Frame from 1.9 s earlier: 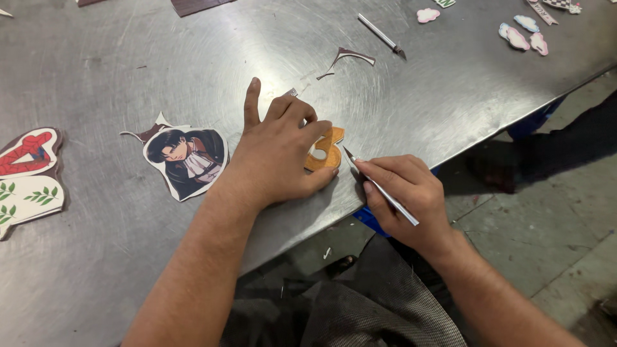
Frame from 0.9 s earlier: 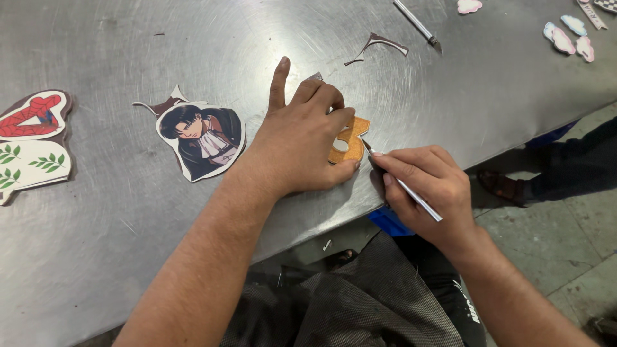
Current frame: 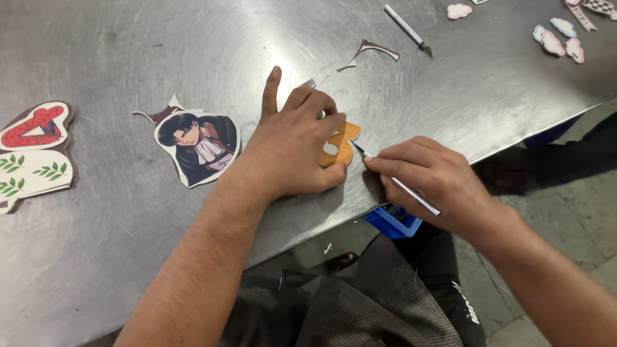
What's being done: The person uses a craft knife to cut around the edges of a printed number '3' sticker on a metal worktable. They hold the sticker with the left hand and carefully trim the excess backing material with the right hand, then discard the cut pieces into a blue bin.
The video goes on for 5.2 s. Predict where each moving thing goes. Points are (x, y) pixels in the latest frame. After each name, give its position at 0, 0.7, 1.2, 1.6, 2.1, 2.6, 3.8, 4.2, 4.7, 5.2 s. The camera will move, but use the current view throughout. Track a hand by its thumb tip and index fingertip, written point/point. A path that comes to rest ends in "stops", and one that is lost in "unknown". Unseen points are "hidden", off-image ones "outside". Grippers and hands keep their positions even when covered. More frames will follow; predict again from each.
silver craft knife: (398, 181) (426, 180) (425, 179) (479, 106) (352, 69) (398, 69) (439, 235) (479, 218) (432, 44) (417, 24)
small brown and white scrap: (308, 85) (308, 85) (308, 85) (308, 85) (308, 88) (354, 97) hidden hidden hidden hidden
left hand: (337, 170)/(337, 124) (367, 180)/(368, 166) (363, 175)/(358, 172) (305, 85)/(301, 86) (261, 73)/(270, 39) (264, 73)/(278, 40) (251, 100)/(272, 82) (270, 100)/(289, 79) (282, 84)/(294, 51) (291, 84)/(300, 52)
right hand: (387, 181)/(373, 164) (409, 190)/(391, 182) (411, 189)/(395, 181) (466, 101)/(457, 81) (334, 76)/(325, 66) (387, 76)/(382, 77) (427, 231)/(423, 224) (461, 217)/(454, 210) (417, 40)/(412, 41) (396, 26)/(397, 29)

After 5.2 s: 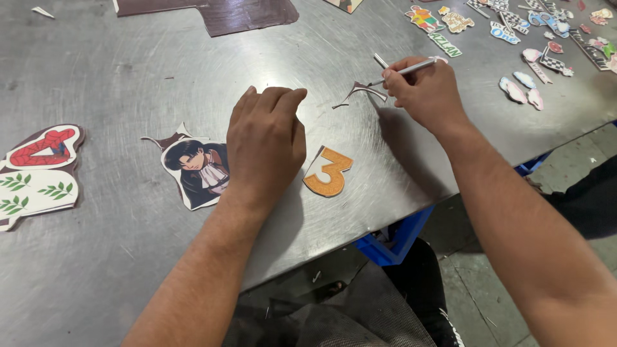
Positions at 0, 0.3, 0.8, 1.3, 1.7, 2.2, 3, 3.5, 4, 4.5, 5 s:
orange number 3 cutout: (328, 172) (328, 172) (328, 172) (328, 172) (328, 172) (327, 173) (322, 150) (317, 148) (332, 156) (338, 155) (339, 156)
silver craft knife: (403, 71) (428, 93) (521, 204) (428, 232) (430, 265) (465, 186) (389, 206) (504, 207) (435, 171) (398, 99) (387, 157)
curved brown and white scrap: (361, 88) (381, 113) (451, 188) (397, 228) hidden hidden hidden hidden hidden hidden hidden
left hand: (292, 118)/(301, 91) (291, 120)/(302, 91) (272, 125)/(294, 106) (265, 132)/(287, 120) (276, 136)/(283, 130) (332, 208)/(314, 148) (319, 163)/(322, 120) (317, 162)/(276, 150) (318, 164)/(320, 131) (342, 176)/(331, 141) (351, 190)/(326, 143)
right hand: (385, 72)/(385, 74) (414, 95)/(413, 99) (502, 196)/(493, 194) (408, 223)/(406, 217) (420, 262)/(417, 256) (450, 187)/(441, 176) (372, 206)/(362, 193) (489, 197)/(486, 186) (422, 165)/(411, 151) (386, 99)/(373, 92) (375, 155)/(375, 145)

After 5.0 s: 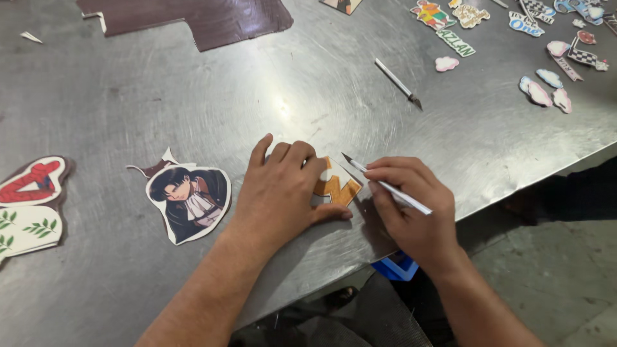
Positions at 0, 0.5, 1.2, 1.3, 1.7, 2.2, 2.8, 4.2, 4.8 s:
silver craft knife: (388, 185) (366, 186) (362, 193) stops
left hand: (349, 221)/(321, 167) (334, 211)/(321, 172) (337, 212)/(321, 168) (336, 211)/(321, 168) (337, 211)/(321, 169) (337, 211)/(320, 170) (338, 210)/(321, 169) (338, 213)/(320, 171) (330, 213)/(327, 191)
right hand: (375, 182)/(373, 172) (353, 183)/(349, 170) (351, 190)/(343, 176) (350, 191)/(342, 176) (350, 188)/(344, 176) (351, 190)/(343, 177) (351, 192)/(342, 180) (354, 197)/(345, 184) (353, 198)/(346, 181)

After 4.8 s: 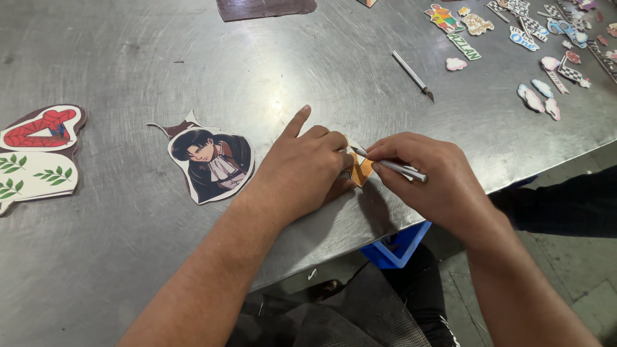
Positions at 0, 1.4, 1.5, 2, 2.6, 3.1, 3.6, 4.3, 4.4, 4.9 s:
silver craft knife: (388, 164) (398, 153) (398, 157) (403, 146) (420, 141) (411, 127) (404, 128) (403, 125) stops
left hand: (350, 186)/(347, 166) (350, 189)/(344, 167) (351, 185)/(344, 165) (352, 186)/(342, 165) (352, 184)/(348, 165) (352, 185)/(343, 173) (353, 187)/(348, 178) stops
right hand: (376, 171)/(372, 154) (382, 160)/(380, 146) (388, 165)/(383, 153) (391, 153)/(389, 149) (423, 144)/(429, 121) (410, 131)/(411, 107) (404, 131)/(409, 109) (397, 134)/(407, 113) stops

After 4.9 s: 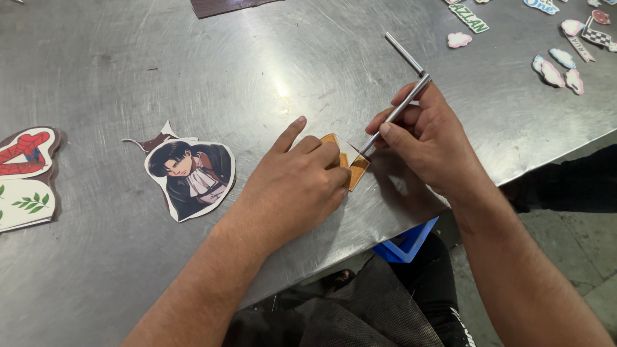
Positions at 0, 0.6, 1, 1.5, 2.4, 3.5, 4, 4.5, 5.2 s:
orange number 3 cutout: (347, 164) (347, 164) (347, 163) (347, 165) (342, 163) (332, 163) (339, 166) stops
silver craft knife: (394, 115) (394, 114) (393, 113) (394, 110) (387, 113) (404, 100) (419, 153) (384, 178) (381, 184)
left hand: (342, 191)/(333, 183) (343, 195)/(333, 185) (344, 195)/(334, 184) (342, 196)/(334, 184) (328, 197)/(326, 185) (322, 171)/(323, 160) (326, 187)/(322, 175) (328, 178)/(326, 171) (326, 180)/(328, 172)
right hand: (387, 125)/(394, 103) (385, 123)/(393, 102) (386, 121)/(393, 100) (389, 118)/(396, 97) (380, 120)/(387, 97) (410, 97)/(414, 85) (405, 150)/(410, 143) (369, 173)/(369, 164) (363, 175)/(362, 170)

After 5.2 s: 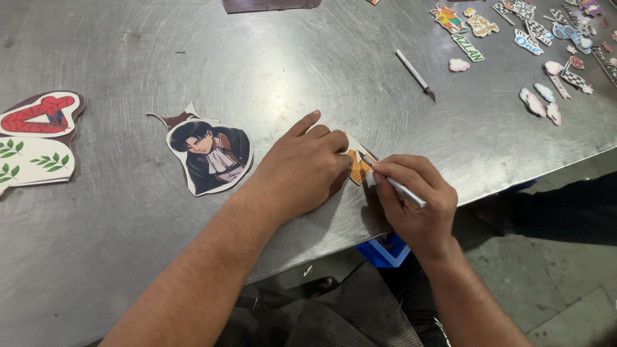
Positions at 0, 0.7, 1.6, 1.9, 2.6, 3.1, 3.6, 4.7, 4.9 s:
silver craft knife: (394, 180) (387, 184) (387, 186) (388, 186) (437, 147) (414, 128) (407, 131) stops
right hand: (377, 171)/(378, 165) (372, 174)/(371, 169) (371, 177)/(369, 172) (371, 176)/(370, 170) (412, 141)/(415, 133) (409, 128)/(428, 116) (402, 130)/(422, 119) (397, 136)/(421, 125) (397, 135)/(420, 126)

